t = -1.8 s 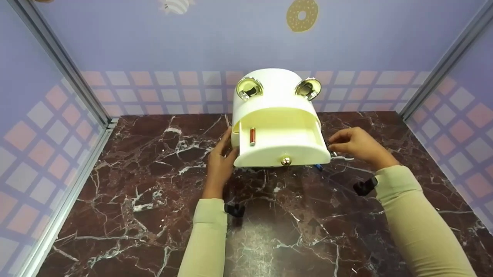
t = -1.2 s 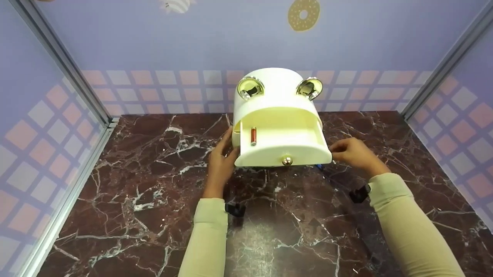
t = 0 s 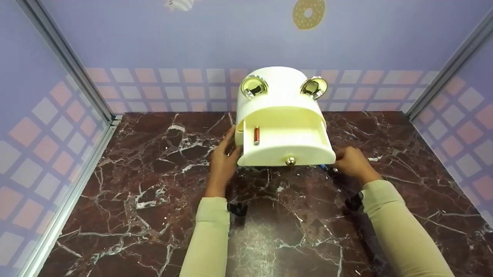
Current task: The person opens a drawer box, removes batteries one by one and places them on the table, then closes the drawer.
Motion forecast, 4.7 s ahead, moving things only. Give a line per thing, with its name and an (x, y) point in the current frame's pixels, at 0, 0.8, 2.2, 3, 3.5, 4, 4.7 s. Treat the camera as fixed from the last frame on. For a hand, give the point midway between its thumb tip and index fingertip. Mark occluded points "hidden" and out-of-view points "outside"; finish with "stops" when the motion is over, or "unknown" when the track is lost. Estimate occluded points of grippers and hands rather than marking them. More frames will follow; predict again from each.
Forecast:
right hand: (328, 161) (327, 162) (332, 149) (331, 134) (331, 128) (324, 127) (305, 124)

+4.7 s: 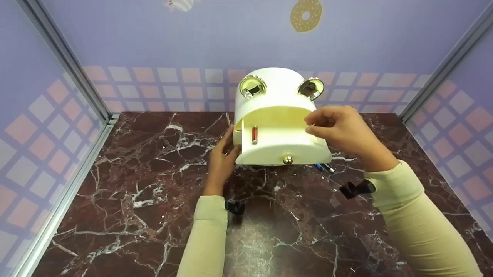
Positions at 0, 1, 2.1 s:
right hand: (303, 124) (270, 127) (252, 133)

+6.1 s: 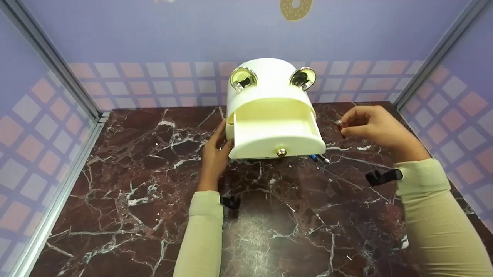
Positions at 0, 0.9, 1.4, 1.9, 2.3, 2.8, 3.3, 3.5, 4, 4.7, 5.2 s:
red battery: (340, 127) (342, 139) (339, 146) (335, 152) (333, 156) (333, 158) (333, 158) (333, 158) (333, 158) (336, 158) (337, 159)
right hand: (338, 127) (338, 137) (335, 144) (332, 150) (331, 154) (330, 155) (330, 156) (330, 156) (329, 156) (332, 152) (332, 146)

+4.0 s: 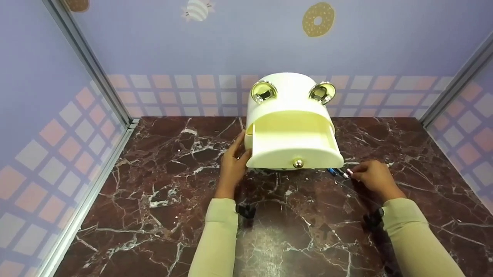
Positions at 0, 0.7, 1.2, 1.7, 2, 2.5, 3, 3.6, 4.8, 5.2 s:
cream drawer with gold knob: (294, 150) (294, 150) (294, 150) (294, 150) (294, 150) (294, 150) (294, 150) (294, 150) (292, 137) (291, 132)
right hand: (348, 171) (351, 166) (351, 161) (350, 156) (347, 154) (327, 161) (299, 164) (291, 161) (289, 146) (290, 139)

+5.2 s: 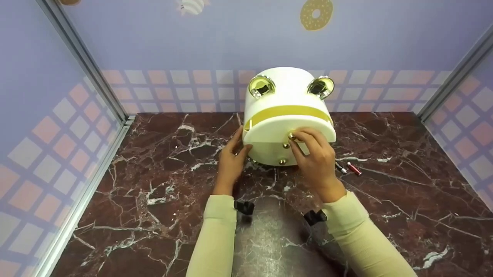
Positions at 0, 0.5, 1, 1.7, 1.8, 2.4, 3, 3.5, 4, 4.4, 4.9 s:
left hand: (245, 133) (245, 133) (244, 133) (244, 133) (245, 133) (245, 133) (245, 133) (245, 133) (244, 132) (242, 121) (257, 108)
right hand: (288, 134) (287, 127) (286, 123) (290, 122) (290, 123) (292, 134) (284, 140) stops

